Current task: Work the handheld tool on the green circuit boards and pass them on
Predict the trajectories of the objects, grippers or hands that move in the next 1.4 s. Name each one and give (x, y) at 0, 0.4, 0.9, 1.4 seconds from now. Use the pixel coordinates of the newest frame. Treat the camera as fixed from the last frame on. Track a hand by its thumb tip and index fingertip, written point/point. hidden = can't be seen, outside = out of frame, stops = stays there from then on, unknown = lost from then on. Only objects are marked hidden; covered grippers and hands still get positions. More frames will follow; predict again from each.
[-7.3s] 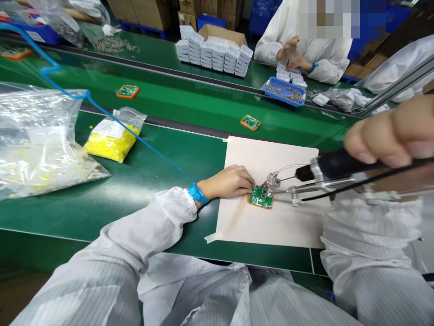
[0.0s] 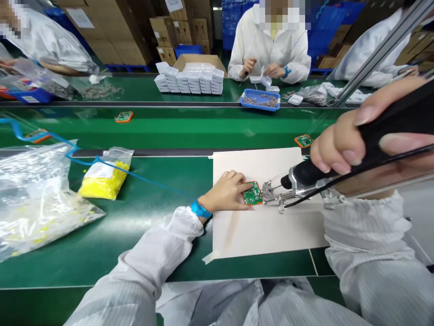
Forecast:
black electric screwdriver with metal feeder: (346, 150) (312, 155) (305, 159) (306, 163)
right hand: (380, 137)/(361, 114) (339, 119)/(294, 140) (296, 174)/(287, 165) (340, 157)/(327, 133)

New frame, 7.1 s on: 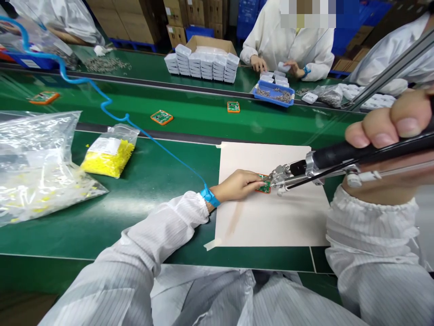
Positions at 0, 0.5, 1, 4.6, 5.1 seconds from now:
green circuit board in orange housing: (263, 184) (259, 182) (259, 182) (268, 184) (275, 119)
left hand: (265, 185)/(264, 191) (239, 153)/(242, 152) (238, 149)/(231, 160) (257, 182)/(248, 184) (257, 157)/(246, 162)

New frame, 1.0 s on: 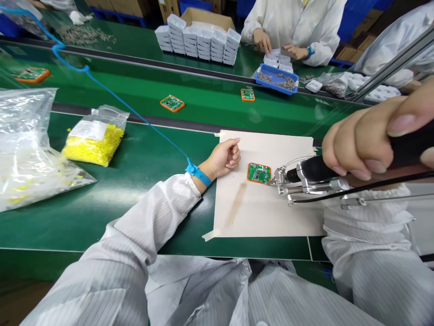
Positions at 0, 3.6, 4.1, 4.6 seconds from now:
green circuit board in orange housing: (259, 173) (273, 175) (285, 101) (285, 101)
left hand: (239, 138)/(231, 150) (258, 173)/(248, 175) (257, 147)/(246, 153) (231, 181)/(217, 181)

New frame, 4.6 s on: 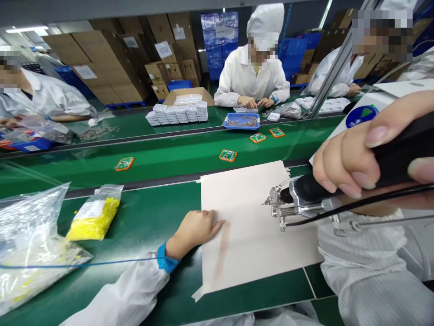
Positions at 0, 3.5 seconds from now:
black electric screwdriver with metal feeder: (346, 172) outside

